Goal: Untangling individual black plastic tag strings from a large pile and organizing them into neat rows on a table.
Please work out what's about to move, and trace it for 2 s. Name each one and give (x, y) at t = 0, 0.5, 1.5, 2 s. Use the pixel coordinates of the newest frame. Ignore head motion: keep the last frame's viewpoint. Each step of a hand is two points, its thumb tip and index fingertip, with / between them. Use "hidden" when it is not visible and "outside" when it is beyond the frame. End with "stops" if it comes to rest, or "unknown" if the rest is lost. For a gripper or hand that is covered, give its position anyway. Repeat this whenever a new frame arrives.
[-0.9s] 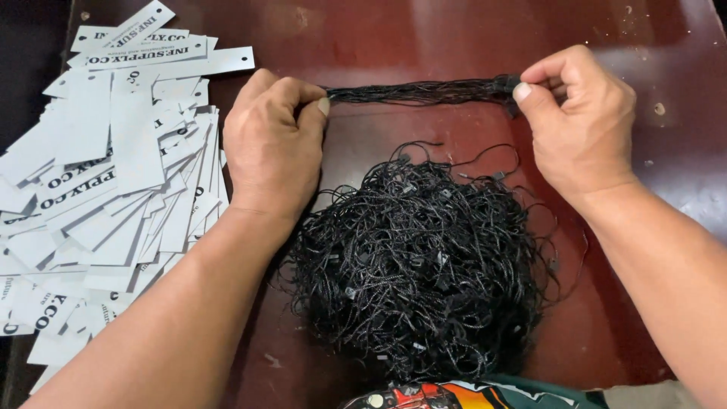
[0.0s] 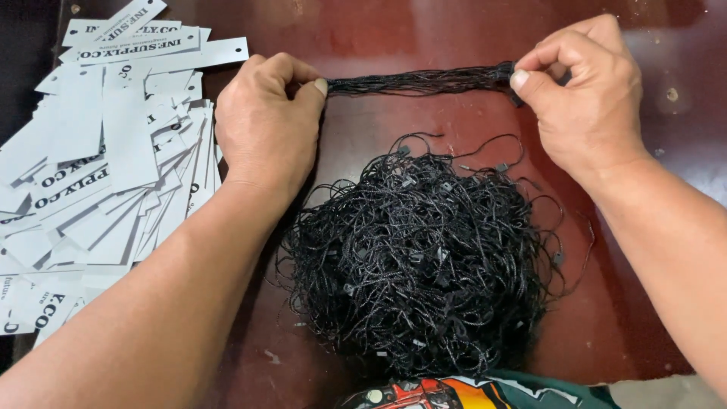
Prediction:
left hand: (315, 83)/(319, 92) (316, 81)/(320, 88) (408, 64)/(395, 71) outside/(302, 49)
right hand: (522, 74)/(523, 71) (526, 91)/(526, 42) (443, 105)/(444, 50) (539, 35)/(530, 43)

